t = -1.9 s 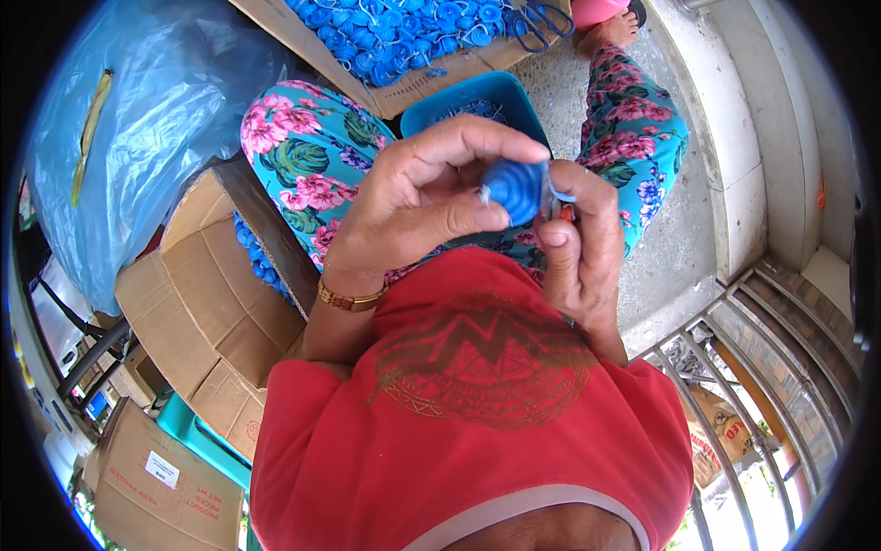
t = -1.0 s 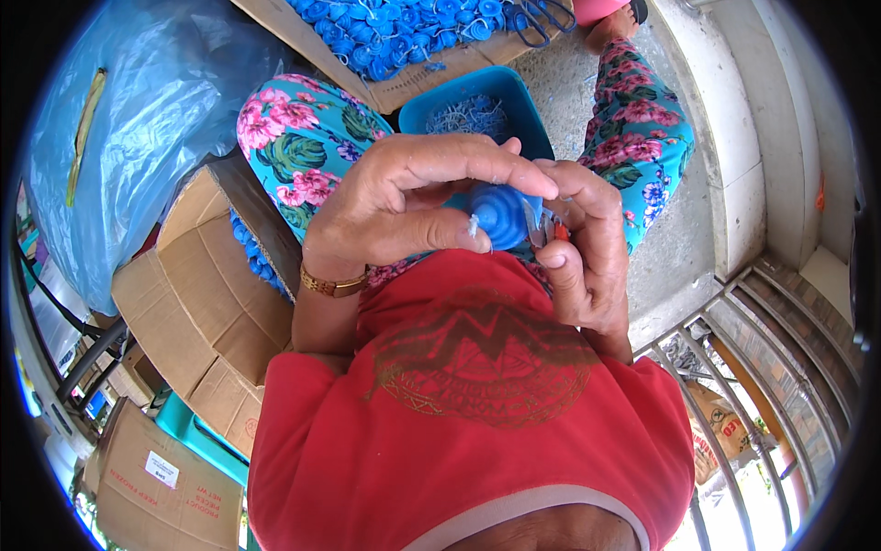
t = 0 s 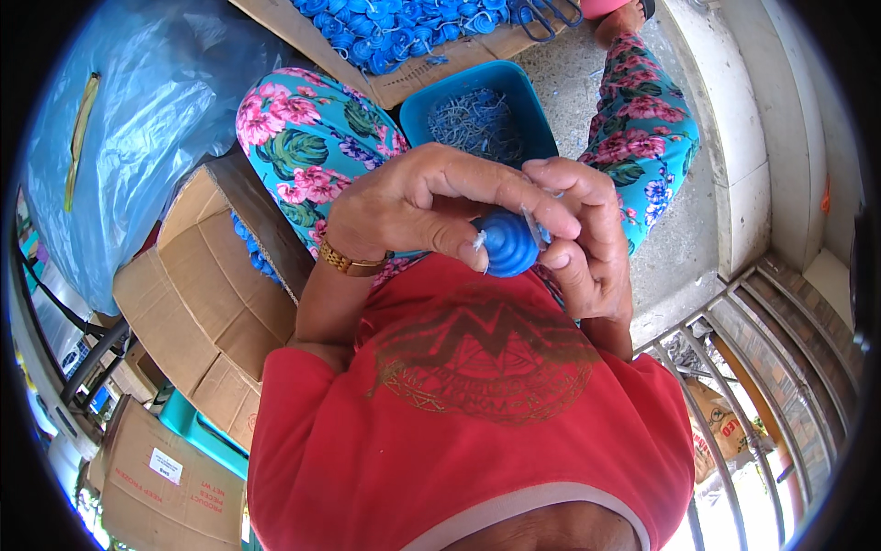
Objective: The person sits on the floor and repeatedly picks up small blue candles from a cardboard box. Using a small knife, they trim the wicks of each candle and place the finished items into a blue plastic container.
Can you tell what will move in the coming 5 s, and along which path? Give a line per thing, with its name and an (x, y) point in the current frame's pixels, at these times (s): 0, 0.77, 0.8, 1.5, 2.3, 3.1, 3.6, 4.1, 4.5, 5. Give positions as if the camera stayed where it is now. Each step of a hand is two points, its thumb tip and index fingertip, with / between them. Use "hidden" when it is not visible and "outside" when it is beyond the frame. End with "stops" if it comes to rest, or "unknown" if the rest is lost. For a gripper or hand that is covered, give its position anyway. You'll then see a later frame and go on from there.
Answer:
orange-handled knife: (544, 240) (507, 233) (505, 234) (526, 198) (552, 208) (554, 191) (559, 190) (586, 200) (593, 202) (592, 195)
small blue candle: (507, 244) (419, 210) (422, 214) hidden hidden hidden hidden hidden hidden hidden
small blue candle: hidden hidden hidden hidden hidden hidden (502, 49) (580, 99) (572, 105) (579, 119)
left hand: (482, 277)/(559, 214) (402, 245)/(423, 179) (406, 247)/(425, 176) (395, 61)/(379, 53) (372, 53)/(370, 45) (415, 51)/(408, 51) (462, 37)/(475, 48) (564, 121)/(564, 65) (530, 98)/(566, 50) (584, 158)/(586, 77)
right hand: (552, 252)/(548, 153) (508, 208)/(466, 162) (505, 210)/(464, 165) (523, 164)/(490, 149) (551, 174)/(520, 157) (560, 180)/(532, 162) (567, 149)/(547, 118) (602, 172)/(590, 107) (562, 211)/(609, 131) (578, 210)/(594, 128)

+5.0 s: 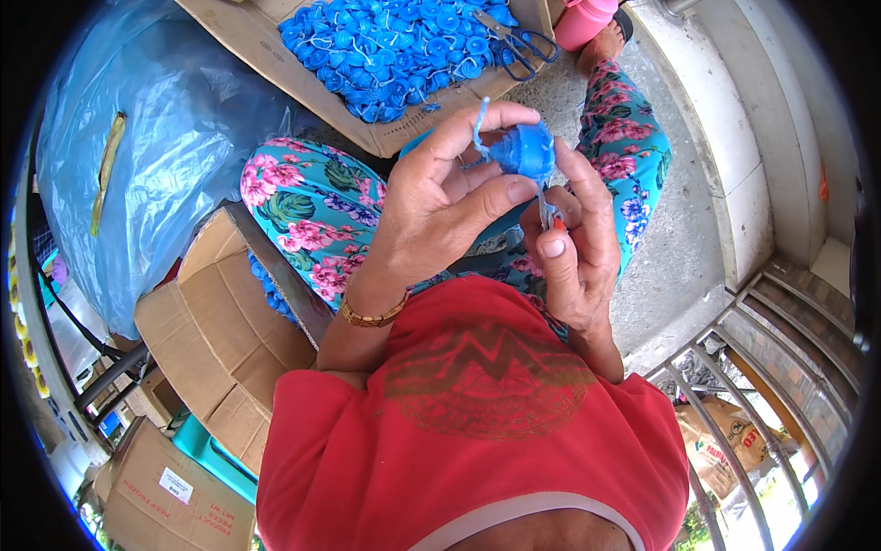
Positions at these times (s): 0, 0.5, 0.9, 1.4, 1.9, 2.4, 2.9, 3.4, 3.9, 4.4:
orange-handled knife: (552, 219) (559, 216) (563, 210) (579, 193) (548, 219) (542, 215) (558, 193) (528, 203) (510, 219) (530, 193)
small blue candle: (524, 152) (533, 171) (535, 177) (549, 176) (519, 153) (518, 153) (530, 166) (498, 144) (496, 160) (517, 154)
left hand: (532, 185)/(529, 112) (537, 208)/(532, 138) (540, 209)/(534, 138) (547, 213)/(555, 134) (526, 193)/(506, 99) (519, 188)/(502, 103) (538, 200)/(521, 127) (470, 143)/(499, 108) (449, 155)/(485, 119) (508, 154)/(507, 128)
right hand: (537, 233)/(550, 158) (541, 231)/(564, 147) (562, 218)/(563, 150) (573, 203)/(586, 136) (532, 225)/(554, 147) (525, 223)/(555, 142) (551, 202)/(544, 164) (512, 211)/(540, 145) (493, 230)/(522, 140) (523, 195)/(524, 150)

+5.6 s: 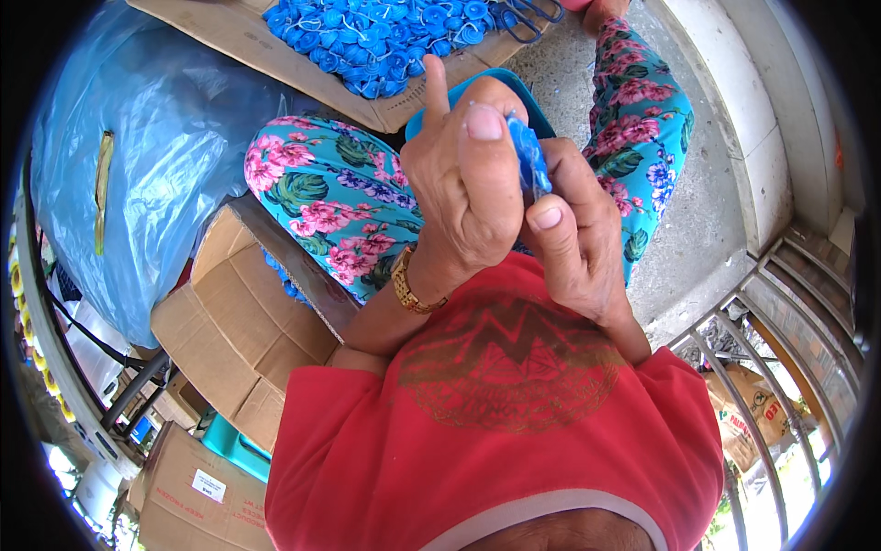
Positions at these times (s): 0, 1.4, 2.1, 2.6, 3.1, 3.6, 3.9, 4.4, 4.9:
orange-handled knife: (537, 190) (537, 181) (537, 199) (534, 176) (532, 181) (545, 201) (567, 186) (575, 192) (553, 177)
small blue candle: (524, 154) (522, 166) (511, 156) (522, 154) (521, 162) (527, 156) (514, 135) (515, 120) (520, 124)
left hand: (485, 114)/(513, 136) (489, 96)/(517, 137) (469, 90)/(506, 136) (480, 89)/(522, 135) (484, 109)/(507, 130) (508, 140)/(517, 120) (480, 118)/(514, 86) (520, 151)/(499, 70) (534, 164)/(510, 80)
right hand: (525, 196)/(521, 176) (524, 186)/(528, 167) (500, 213)/(533, 159) (519, 182)/(534, 164) (520, 196)/(527, 167) (567, 147)/(522, 167) (607, 126)/(535, 142) (600, 152)/(554, 100) (550, 180)/(542, 117)

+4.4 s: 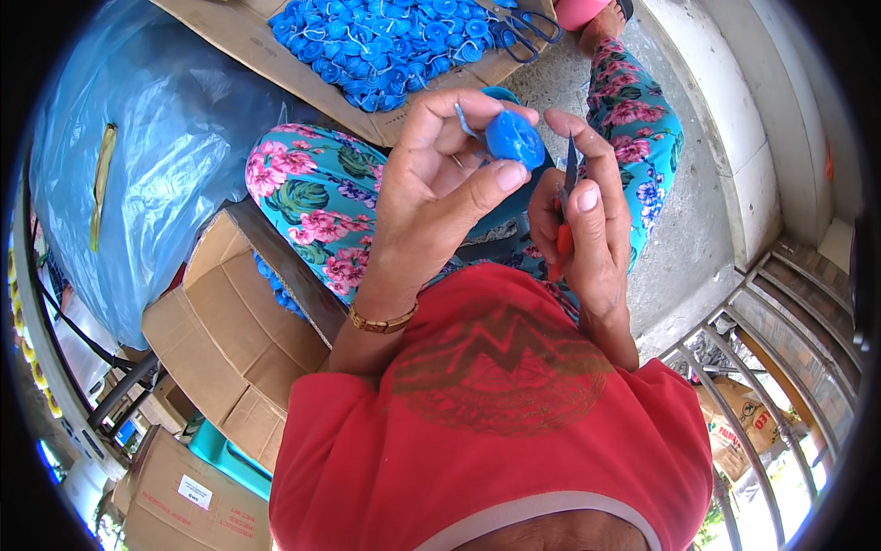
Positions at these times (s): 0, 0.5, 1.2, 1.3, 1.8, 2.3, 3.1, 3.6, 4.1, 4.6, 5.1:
orange-handled knife: (567, 209) (546, 195) (550, 207) (550, 205) (554, 197) (561, 198) (544, 206) (563, 209) (576, 198) (557, 252) (558, 232)
small blue candle: (513, 141) (517, 144) (524, 160) (524, 161) (524, 151) (540, 174) (520, 158) (534, 169) (518, 153) (481, 136) (491, 161)
left hand: (517, 170)/(500, 92) (529, 183)/(510, 102) (528, 194)/(521, 122) (529, 195)/(521, 124) (533, 189)/(511, 117) (538, 195)/(542, 144) (519, 182)/(512, 120) (527, 187)/(526, 127) (520, 187)/(506, 135) (474, 150)/(477, 97) (490, 182)/(488, 116)
right hand: (593, 172)/(549, 122) (544, 198)/(537, 138) (546, 211)/(534, 149) (549, 206)/(532, 152) (552, 194)/(532, 145) (559, 181)/(537, 150) (543, 204)/(541, 170) (578, 163)/(543, 169) (529, 183)/(522, 148) (589, 219)/(510, 181) (585, 190)/(519, 147)

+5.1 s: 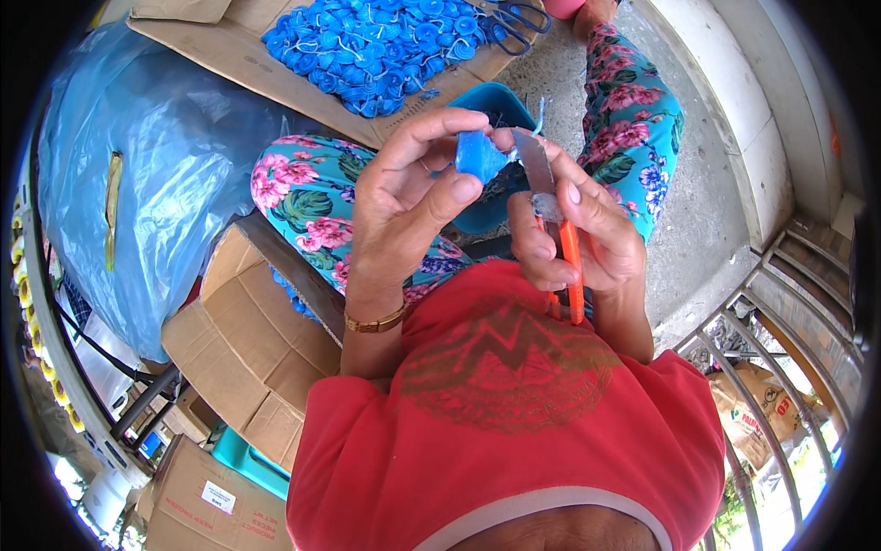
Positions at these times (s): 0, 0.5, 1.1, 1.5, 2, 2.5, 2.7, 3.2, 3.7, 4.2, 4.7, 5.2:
orange-handled knife: (553, 223) (517, 181) (633, 141) (531, 177) (534, 211) (513, 185) (509, 179) (519, 166) (529, 256) (547, 228) (527, 150) (630, 150)
small blue candle: (479, 157) (466, 171) (411, 220) (419, 178) (294, 212) hidden hidden hidden hidden hidden hidden hidden
small blue candle: hidden hidden hidden hidden hidden hidden hidden hidden (461, 163) (465, 160) (473, 151) (419, 202)
left hand: (478, 179)/(474, 112) (505, 167)/(493, 117) (451, 209)/(434, 167) (458, 170)/(448, 148) (313, 181)/(298, 153) (320, 128)/(306, 113) (405, 36)/(405, 22) (440, 22)/(426, 5) (462, 199)/(472, 112) (466, 200)/(467, 120) (512, 164)/(505, 141) (455, 193)/(457, 205)
right hand: (578, 178)/(508, 141) (520, 197)/(497, 133) (632, 149)/(631, 103) (528, 169)/(513, 145) (540, 163)/(498, 166) (507, 208)/(500, 187) (506, 202)/(505, 178) (526, 172)/(504, 172) (561, 263)/(494, 183) (586, 218)/(522, 140) (535, 180)/(511, 128) (615, 157)/(620, 111)

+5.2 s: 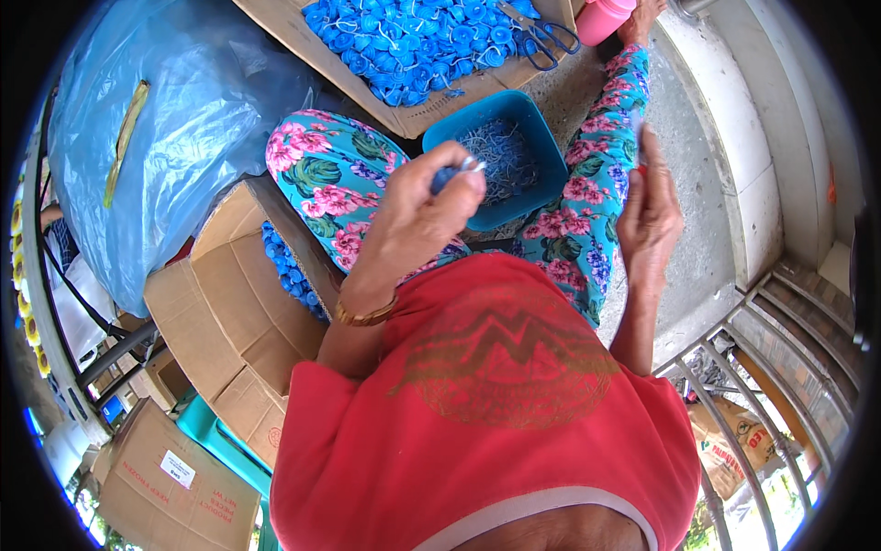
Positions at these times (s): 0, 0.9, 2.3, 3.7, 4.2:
orange-handled knife: (641, 165) (555, 202) (590, 204) (545, 196) (473, 204)
small blue candle: (446, 179) (525, 149) (541, 162) (268, 210) (361, 165)
left hand: (482, 175)/(481, 188) (504, 143)/(530, 122) (512, 156)/(545, 126) (235, 192)/(261, 191) (311, 133)/(362, 132)
right hand: (627, 171)/(638, 129) (559, 203)/(563, 149) (613, 177)/(585, 133) (543, 159)/(522, 140) (466, 215)/(451, 153)

